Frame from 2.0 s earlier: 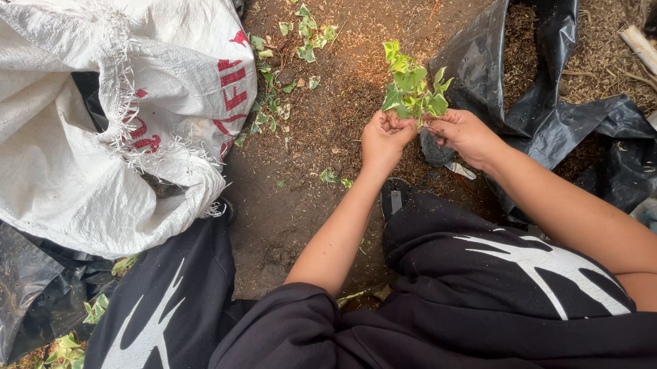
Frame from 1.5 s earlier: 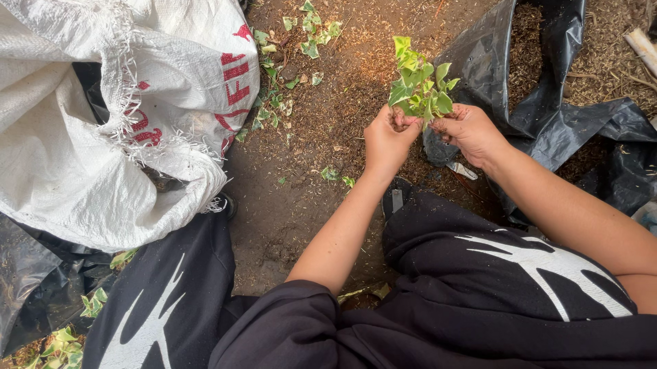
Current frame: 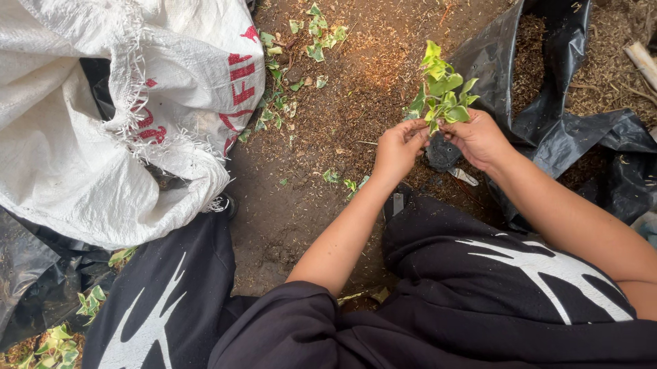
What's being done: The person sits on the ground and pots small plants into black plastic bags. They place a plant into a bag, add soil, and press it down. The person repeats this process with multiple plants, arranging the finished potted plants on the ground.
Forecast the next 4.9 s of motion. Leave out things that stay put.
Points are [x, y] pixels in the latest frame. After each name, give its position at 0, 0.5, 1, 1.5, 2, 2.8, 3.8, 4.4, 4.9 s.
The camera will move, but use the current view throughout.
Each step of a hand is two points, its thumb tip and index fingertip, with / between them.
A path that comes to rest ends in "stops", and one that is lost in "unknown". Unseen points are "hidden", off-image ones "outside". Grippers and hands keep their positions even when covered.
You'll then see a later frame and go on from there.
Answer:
bunch of variegated ivy cuttings: [441, 92] [411, 111] [360, 123] [358, 128] [354, 127] [351, 131] stops
small dusty gray-black planting bag: [442, 153] [438, 152] [427, 149] [406, 163] [425, 146] [520, 60] hidden hidden hidden
white woven sack with red lettering: [128, 113] [128, 113] [128, 113] [128, 113] [128, 113] [128, 113] [128, 113] [133, 80] [174, 104]
left hand: [427, 131]/[427, 124] [394, 136]/[397, 136] [366, 141]/[370, 141] [366, 145]/[368, 145] [357, 155]/[351, 150] unknown
right hand: [444, 120]/[442, 118] [436, 149]/[431, 127] [436, 152]/[438, 133] [401, 160]/[400, 141] [432, 140]/[437, 134] [533, 61]/[537, 57] [440, 37]/[436, 17] [370, 114]/[362, 98] [351, 110]/[327, 100]

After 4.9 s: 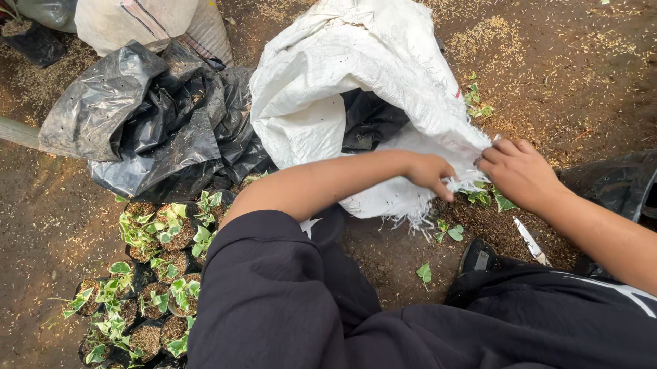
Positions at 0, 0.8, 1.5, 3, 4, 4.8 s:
white woven sack with red lettering: [359, 108] [417, 94] [405, 110] [397, 124] [392, 121] [378, 124]
left hand: [449, 198]/[445, 179] [368, 113]/[383, 103] [364, 110]/[354, 98] [315, 94]/[310, 95] [337, 91]/[343, 96] [335, 159]/[332, 91]
right hand: [490, 172]/[473, 156] [561, 131]/[589, 86] [539, 148]/[511, 126] [364, 166]/[362, 157] [363, 75]/[362, 56] [380, 138]/[363, 123]

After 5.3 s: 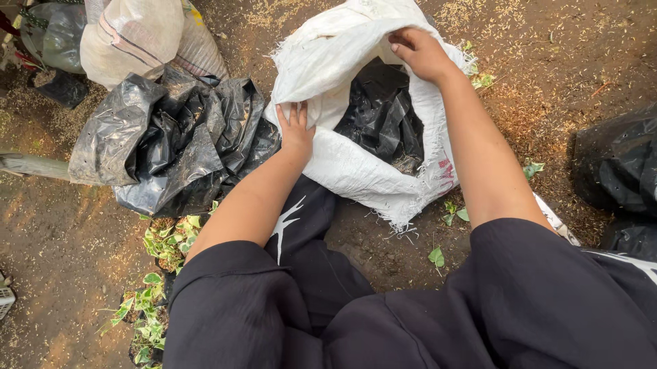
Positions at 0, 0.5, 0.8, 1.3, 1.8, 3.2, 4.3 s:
white woven sack with red lettering: [368, 108] [369, 104] [364, 105] [373, 105] [373, 109] [364, 106] [371, 92]
small glossy black planting bag: hidden hidden hidden hidden hidden [410, 134] [464, 56]
left hand: [314, 135]/[315, 122] [319, 142]/[324, 125] [324, 133]/[324, 121] [334, 137]/[347, 118] [330, 167]/[336, 170] [334, 170]/[340, 169] [358, 76]/[348, 45]
right hand: [385, 42]/[385, 32] [380, 149]/[381, 106] [380, 138]/[381, 124] [386, 79]/[392, 56] [377, 169]/[369, 166] [392, 90]/[397, 74] [470, 51]/[452, 47]

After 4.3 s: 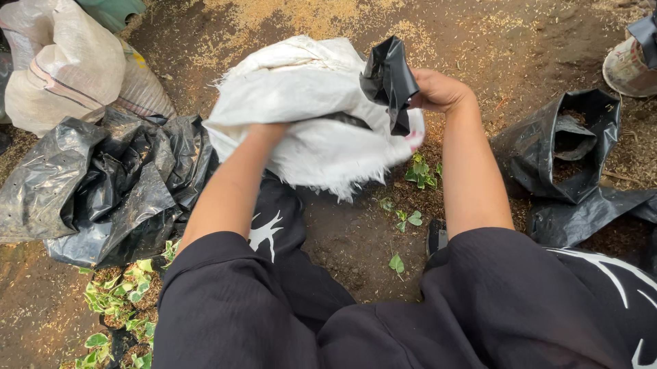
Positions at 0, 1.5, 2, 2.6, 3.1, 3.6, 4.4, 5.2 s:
bunch of variegated ivy cuttings: [420, 172] [420, 172] [420, 172] [427, 173] [408, 164] [406, 159] [359, 149] [359, 149]
white woven sack with red lettering: [313, 115] [298, 86] [350, 92] stops
small glossy black planting bag: [389, 82] [482, 170] [483, 170] [480, 174] [480, 171] [475, 178] [425, 172] [447, 202]
left hand: [303, 105]/[290, 79] [254, 138]/[247, 106] [303, 137]/[296, 131] [424, 185]/[414, 180] [380, 162]/[375, 160] [401, 170]/[390, 161] [423, 188]/[418, 179] [424, 200]/[433, 184]
right hand: [393, 78]/[378, 75] [492, 171]/[485, 176] [493, 172]/[484, 179] [490, 175]/[481, 182] [491, 172]/[481, 178] [486, 181]/[479, 188] [441, 185]/[465, 167] [460, 220]/[456, 216]

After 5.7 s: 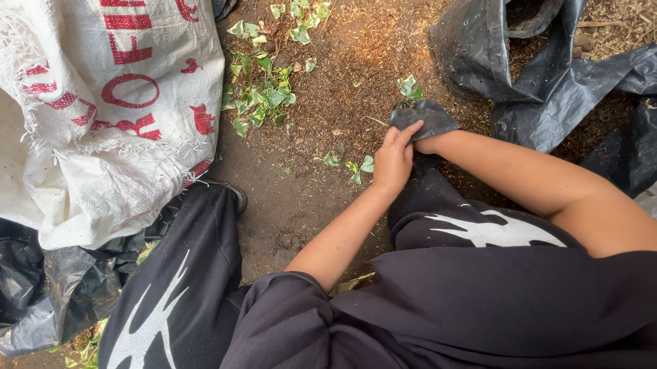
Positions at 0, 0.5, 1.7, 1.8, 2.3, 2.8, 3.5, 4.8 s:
small glossy black planting bag: [423, 123] [428, 117] [350, 85] [328, 86] [317, 95] stops
knife with shiny blade and brown handle: [460, 140] [460, 140] [460, 140] [460, 140] [455, 141] [467, 132] [443, 136] [443, 136]
single ivy sprig: [409, 89] [409, 89] [409, 89] [407, 100] [364, 55] [333, 23] stops
left hand: [410, 146]/[418, 121] [417, 146]/[423, 123] [327, 112]/[329, 80] [308, 112]/[304, 79] [387, 129]/[402, 118] [370, 150]/[384, 130] [360, 177]/[366, 170] [311, 116]/[295, 103]
right hand: [408, 138]/[407, 136] [413, 134]/[412, 128] [417, 75]/[406, 71] [414, 94]/[398, 74] [428, 118]/[427, 93] [434, 149]/[437, 124] [400, 153]/[388, 148] [376, 143]/[370, 120]

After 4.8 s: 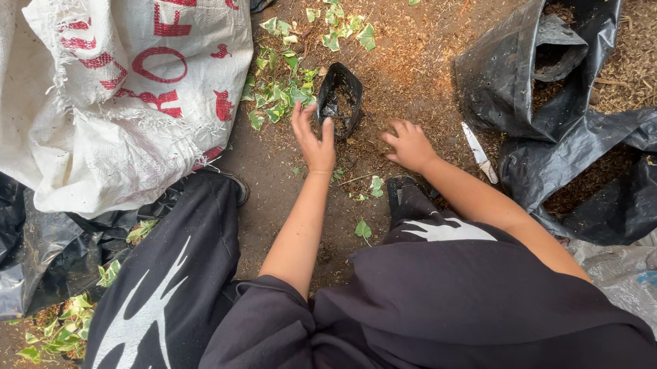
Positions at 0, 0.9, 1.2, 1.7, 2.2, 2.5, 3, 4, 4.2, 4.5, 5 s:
small glossy black planting bag: [340, 100] [401, 116] [400, 112] [400, 115] [401, 113] [369, 91] [353, 93] [369, 112] [382, 111] [398, 122] [417, 136]
left hand: [328, 121]/[315, 106] [392, 139]/[388, 99] [391, 142]/[387, 101] [367, 92]/[353, 61] [376, 125]/[396, 102] [333, 96]/[348, 56] [320, 101]/[325, 51] [352, 124]/[357, 95] [359, 127]/[365, 93] [377, 135]/[380, 96] [397, 150]/[409, 113]
right hand: [384, 157]/[381, 134] [412, 100]/[411, 84] [415, 110]/[410, 98] [435, 114]/[432, 101] [409, 172]/[403, 159] [396, 118]/[392, 107] [357, 149]/[359, 136] [420, 134]/[422, 130] [431, 99]/[425, 96] [384, 101]/[386, 97] [586, 173]/[583, 169]

